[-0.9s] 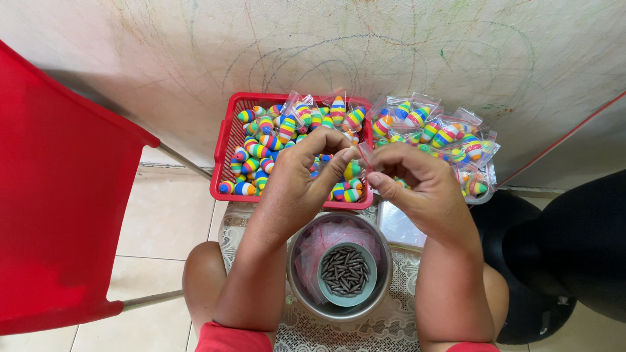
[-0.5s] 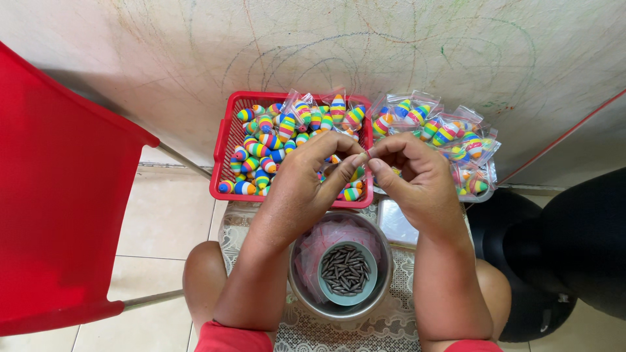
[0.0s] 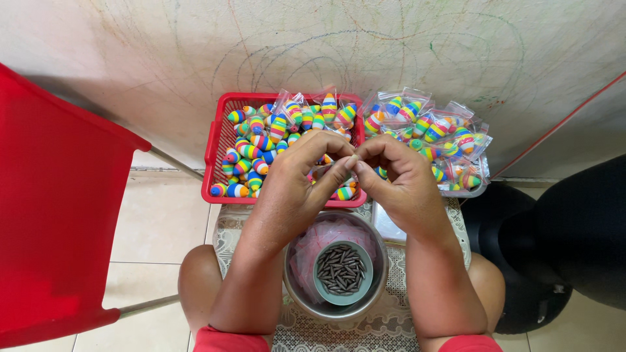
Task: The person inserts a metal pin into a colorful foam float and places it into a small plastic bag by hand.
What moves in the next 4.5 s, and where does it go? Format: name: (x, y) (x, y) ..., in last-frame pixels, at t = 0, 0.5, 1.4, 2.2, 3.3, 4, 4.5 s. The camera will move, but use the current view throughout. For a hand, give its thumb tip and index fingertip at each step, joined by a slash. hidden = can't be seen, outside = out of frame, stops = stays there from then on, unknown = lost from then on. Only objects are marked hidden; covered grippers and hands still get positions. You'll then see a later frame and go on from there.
small clear zip bag with a striped foam float: (350, 164) (349, 163) (340, 156) (344, 156) (349, 163) stops
left hand: (353, 159)/(356, 159) (356, 158)/(355, 162) (355, 159)/(350, 147) (357, 155)/(356, 157) stops
right hand: (352, 164)/(352, 160) (354, 168)/(353, 165) (361, 161)/(361, 161) stops

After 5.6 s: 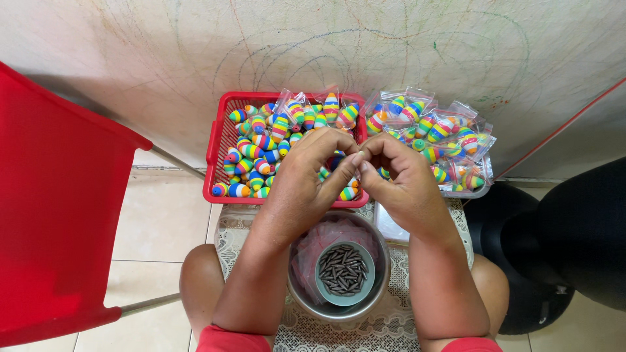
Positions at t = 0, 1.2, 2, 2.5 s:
small clear zip bag with a striped foam float: (350, 161) (337, 164) (347, 153) (353, 155)
left hand: (362, 156)/(358, 159) (339, 150)/(338, 150) (343, 148)/(342, 152) (352, 150)/(350, 143)
right hand: (359, 166)/(357, 166) (343, 166)/(343, 160) (358, 156)/(354, 171) (362, 155)/(361, 154)

